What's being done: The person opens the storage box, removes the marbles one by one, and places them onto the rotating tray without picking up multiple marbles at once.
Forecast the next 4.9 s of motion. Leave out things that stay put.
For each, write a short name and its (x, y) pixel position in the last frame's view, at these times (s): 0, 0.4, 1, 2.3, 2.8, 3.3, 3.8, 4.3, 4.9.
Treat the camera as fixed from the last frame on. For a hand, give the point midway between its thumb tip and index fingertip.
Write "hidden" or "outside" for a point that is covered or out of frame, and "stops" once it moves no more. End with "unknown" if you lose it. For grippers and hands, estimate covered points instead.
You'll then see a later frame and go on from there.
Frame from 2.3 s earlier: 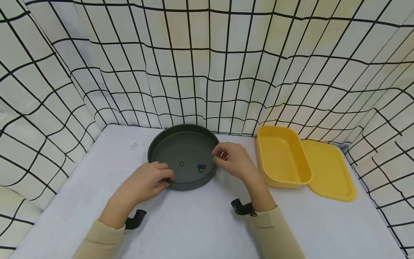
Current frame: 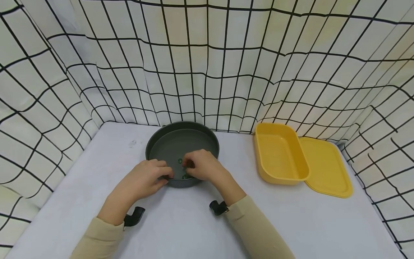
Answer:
green glass marble: (186, 176) (180, 168) (170, 153) stops
right hand: (179, 168) (185, 166) (206, 159) (255, 161) (256, 168) (257, 168) (255, 163) (256, 149) (240, 144)

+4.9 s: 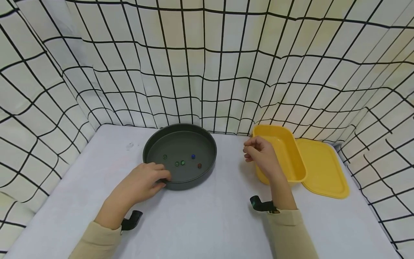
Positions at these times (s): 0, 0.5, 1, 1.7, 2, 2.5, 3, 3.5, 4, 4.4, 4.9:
green and white glass marble: (245, 153) (231, 154) (221, 155) (202, 152) (192, 154) (186, 149) (180, 144) (173, 139) stops
right hand: (237, 146) (223, 150) (212, 152) (195, 151) (186, 155) (181, 163) (180, 168) (183, 162) (211, 154) (235, 150) (254, 151)

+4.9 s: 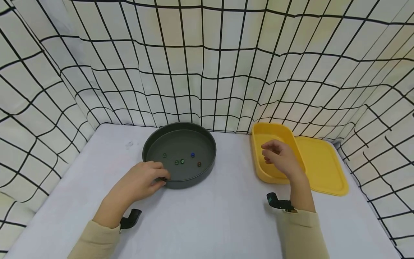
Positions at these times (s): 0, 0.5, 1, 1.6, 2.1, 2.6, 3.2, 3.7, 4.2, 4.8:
yellow glass marble: hidden hidden hidden hidden hidden hidden hidden (259, 149) (247, 150) (235, 153)
right hand: (253, 150) (257, 155) (254, 161) (255, 167) (255, 168) (254, 165) (257, 152) (252, 145) (240, 147) (228, 152)

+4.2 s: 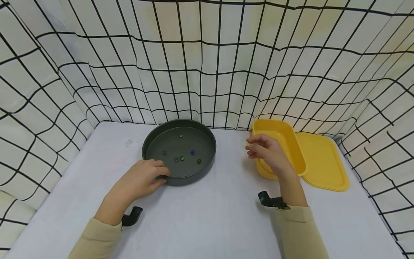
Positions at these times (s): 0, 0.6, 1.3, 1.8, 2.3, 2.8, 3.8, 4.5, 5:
yellow glass marble: (247, 147) (236, 150) (218, 151) (199, 147) (182, 154) hidden hidden (160, 140) (160, 140)
right hand: (240, 144) (227, 149) (210, 151) (191, 147) (176, 155) (172, 168) (188, 157) (241, 148) (255, 150)

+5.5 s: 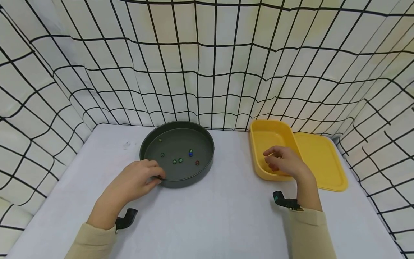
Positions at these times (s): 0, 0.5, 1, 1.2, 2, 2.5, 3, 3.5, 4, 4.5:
yellow glass marble: hidden hidden hidden hidden hidden hidden (258, 152) (251, 151) (239, 156) (230, 161)
right hand: (256, 157) (256, 165) (255, 167) (254, 167) (254, 167) (253, 165) (249, 151) (243, 148) (231, 154) (221, 159)

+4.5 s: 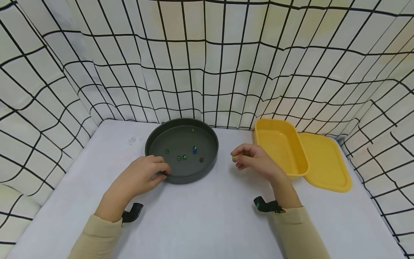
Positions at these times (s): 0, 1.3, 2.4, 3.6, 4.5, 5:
yellow glass marble: (234, 159) (200, 157) hidden hidden hidden (164, 151)
right hand: (226, 157) (192, 158) (182, 159) (196, 151) (247, 144) (254, 147)

